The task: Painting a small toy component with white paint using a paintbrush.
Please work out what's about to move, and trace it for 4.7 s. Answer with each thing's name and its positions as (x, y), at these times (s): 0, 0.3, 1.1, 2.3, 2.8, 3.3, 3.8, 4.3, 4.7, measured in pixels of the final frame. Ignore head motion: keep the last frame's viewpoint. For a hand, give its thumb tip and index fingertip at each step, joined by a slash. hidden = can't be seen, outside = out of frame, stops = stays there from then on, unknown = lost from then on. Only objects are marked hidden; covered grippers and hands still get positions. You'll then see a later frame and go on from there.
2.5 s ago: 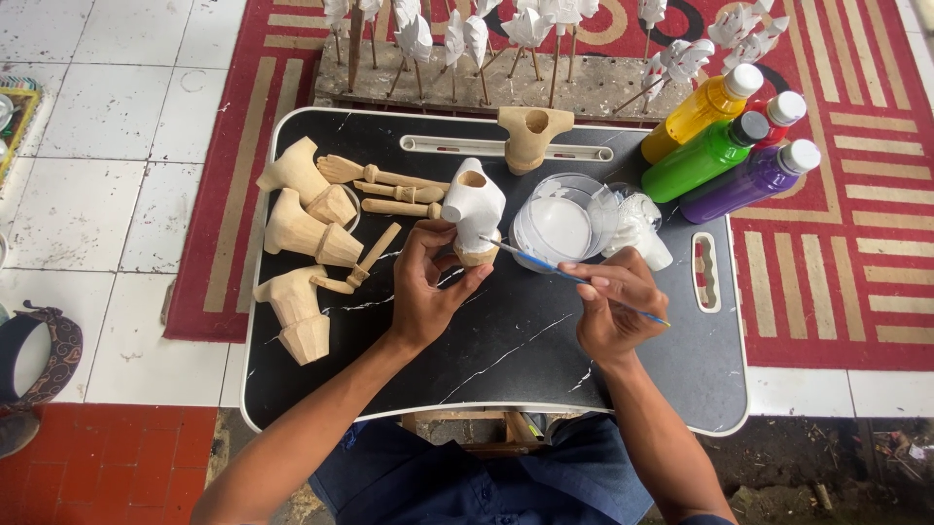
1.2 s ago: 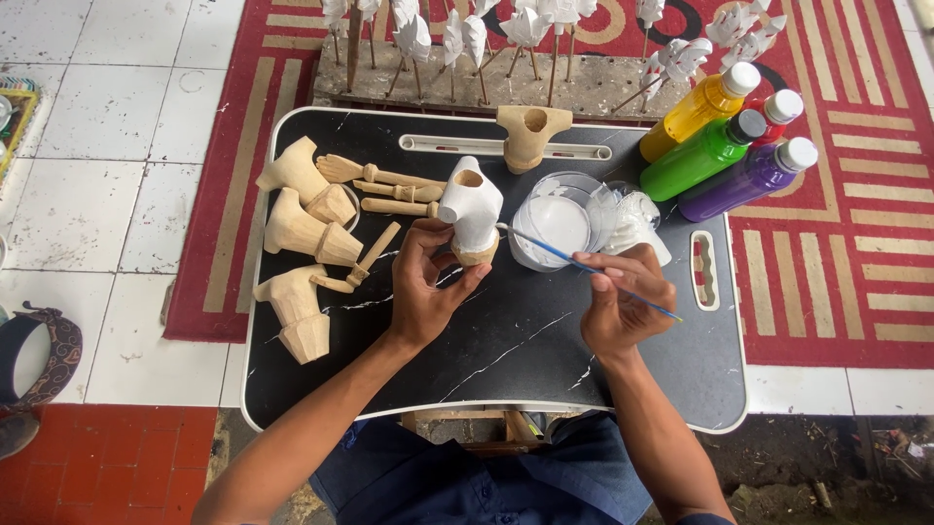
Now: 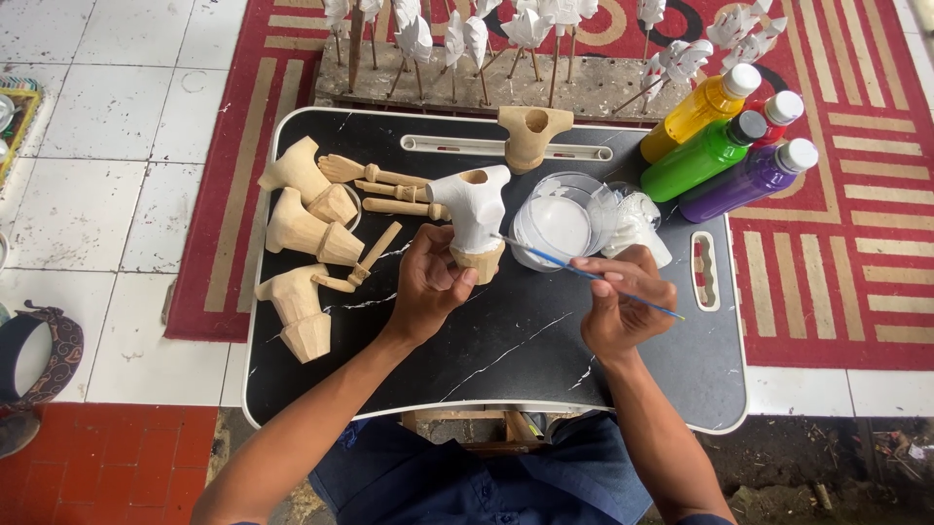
thin blue paintbrush: (588, 276) (602, 261) (604, 280) (661, 234) (629, 234) (613, 235) (612, 266) (568, 281) (559, 286)
right hand: (593, 280)/(603, 281) (612, 264)/(621, 270) (625, 290)/(626, 284) (659, 228)/(699, 224) (618, 226)/(639, 223) (600, 232)/(615, 224) (629, 277)/(648, 280) (581, 291)/(596, 296) (571, 296)/(582, 302)

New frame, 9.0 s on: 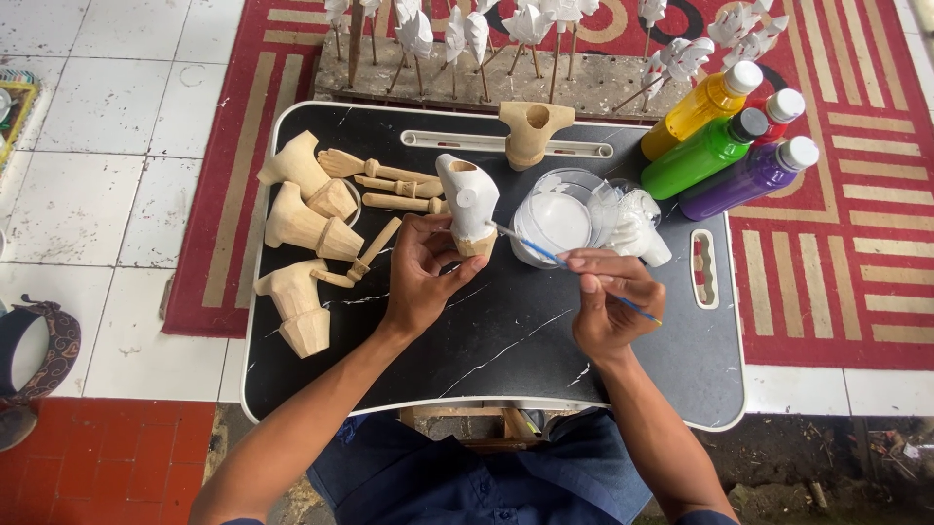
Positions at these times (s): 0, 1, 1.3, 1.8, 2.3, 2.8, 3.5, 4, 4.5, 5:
thin blue paintbrush: (575, 273) (555, 278) (556, 281) (567, 272) (583, 259) (577, 273) (572, 273) (580, 267) (570, 275) (571, 276)
right hand: (585, 275)/(597, 283) (560, 286)/(574, 296) (565, 288)/(578, 294) (576, 276)/(586, 285) (593, 266)/(608, 276) (587, 277)/(600, 284) (586, 279)/(599, 286) (594, 273)/(606, 281) (583, 281)/(596, 287) (578, 282)/(590, 291)

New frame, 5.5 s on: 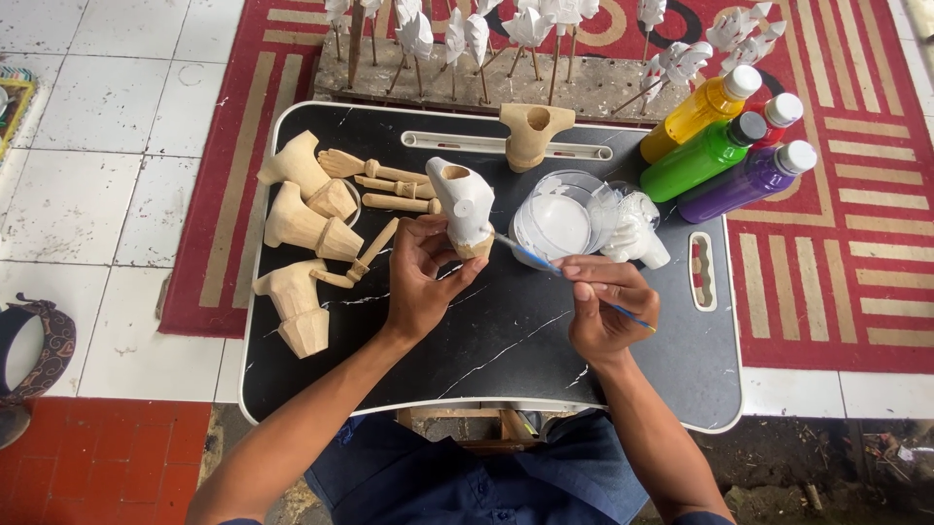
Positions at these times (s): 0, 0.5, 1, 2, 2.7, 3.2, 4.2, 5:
thin blue paintbrush: (569, 277) (567, 277) (575, 268) (583, 271) (586, 256) (646, 228) (640, 229) (621, 228)
left hand: (484, 262)/(444, 232) (482, 264)/(445, 231) (479, 270)/(445, 235) (466, 267)/(468, 235) (462, 267)/(466, 235) (480, 258)/(457, 211) (485, 257)/(453, 214) (482, 254)/(446, 221)
right hand: (580, 282)/(592, 289) (579, 285)/(592, 291) (593, 276)/(604, 282) (598, 275)/(611, 281) (597, 260)/(612, 271) (681, 233)/(696, 236) (645, 227)/(681, 228) (616, 223)/(638, 221)

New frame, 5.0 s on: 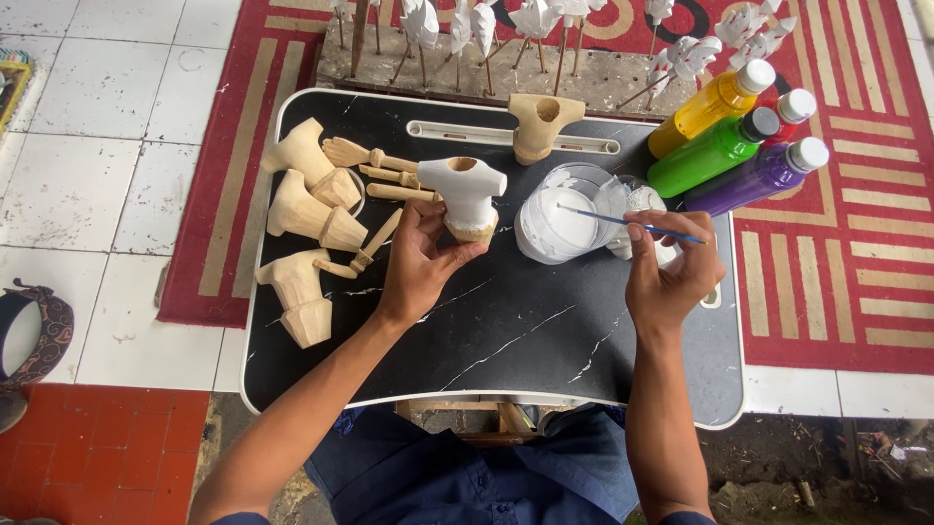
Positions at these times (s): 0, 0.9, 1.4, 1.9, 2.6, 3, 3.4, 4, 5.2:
white-painted wooden puppet torso: (467, 197) (486, 207) (489, 206) (491, 205) (478, 197) (477, 196) (478, 198) stops
thin blue paintbrush: (630, 223) (623, 224) (624, 224) (637, 227) (651, 233) (650, 225) (610, 257) (568, 269) (579, 267)
left hand: (489, 248)/(452, 213) (495, 254)/(471, 212) (493, 258)/(473, 217) (491, 258)/(470, 217) (486, 256)/(462, 222) (487, 254)/(459, 222) (488, 257)/(460, 225) stops
right hand: (625, 218)/(648, 216) (623, 215)/(644, 219) (626, 215)/(646, 222) (653, 215)/(666, 226) (690, 242)/(700, 246) (686, 231)/(704, 238) (629, 259)/(656, 272) (578, 275)/(603, 287) (589, 272)/(614, 285)

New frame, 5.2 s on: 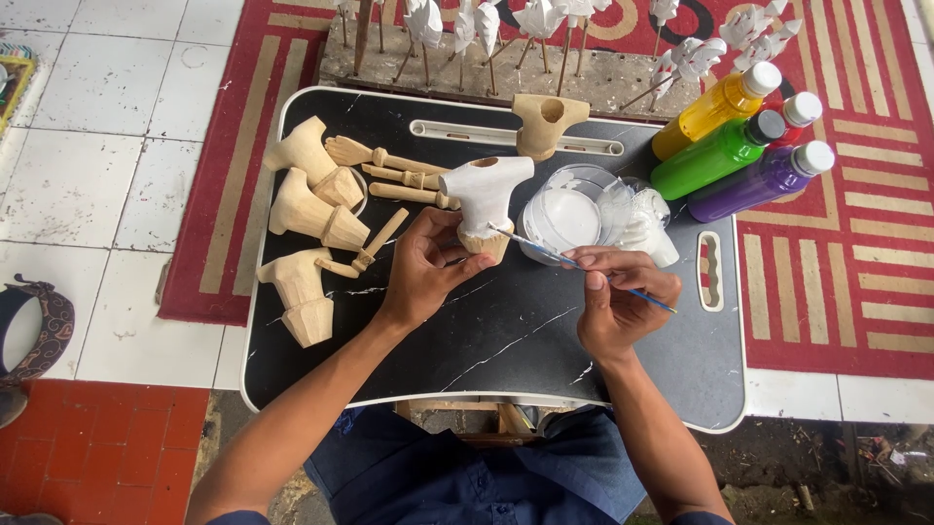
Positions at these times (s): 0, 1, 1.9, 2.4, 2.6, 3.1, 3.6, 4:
right hand: (593, 272)/(617, 286) (598, 270)/(624, 280) (606, 268)/(631, 280) (612, 270)/(636, 282) (609, 274)/(633, 286) (596, 273)/(620, 283) (610, 273)/(633, 285) (602, 274)/(625, 284)

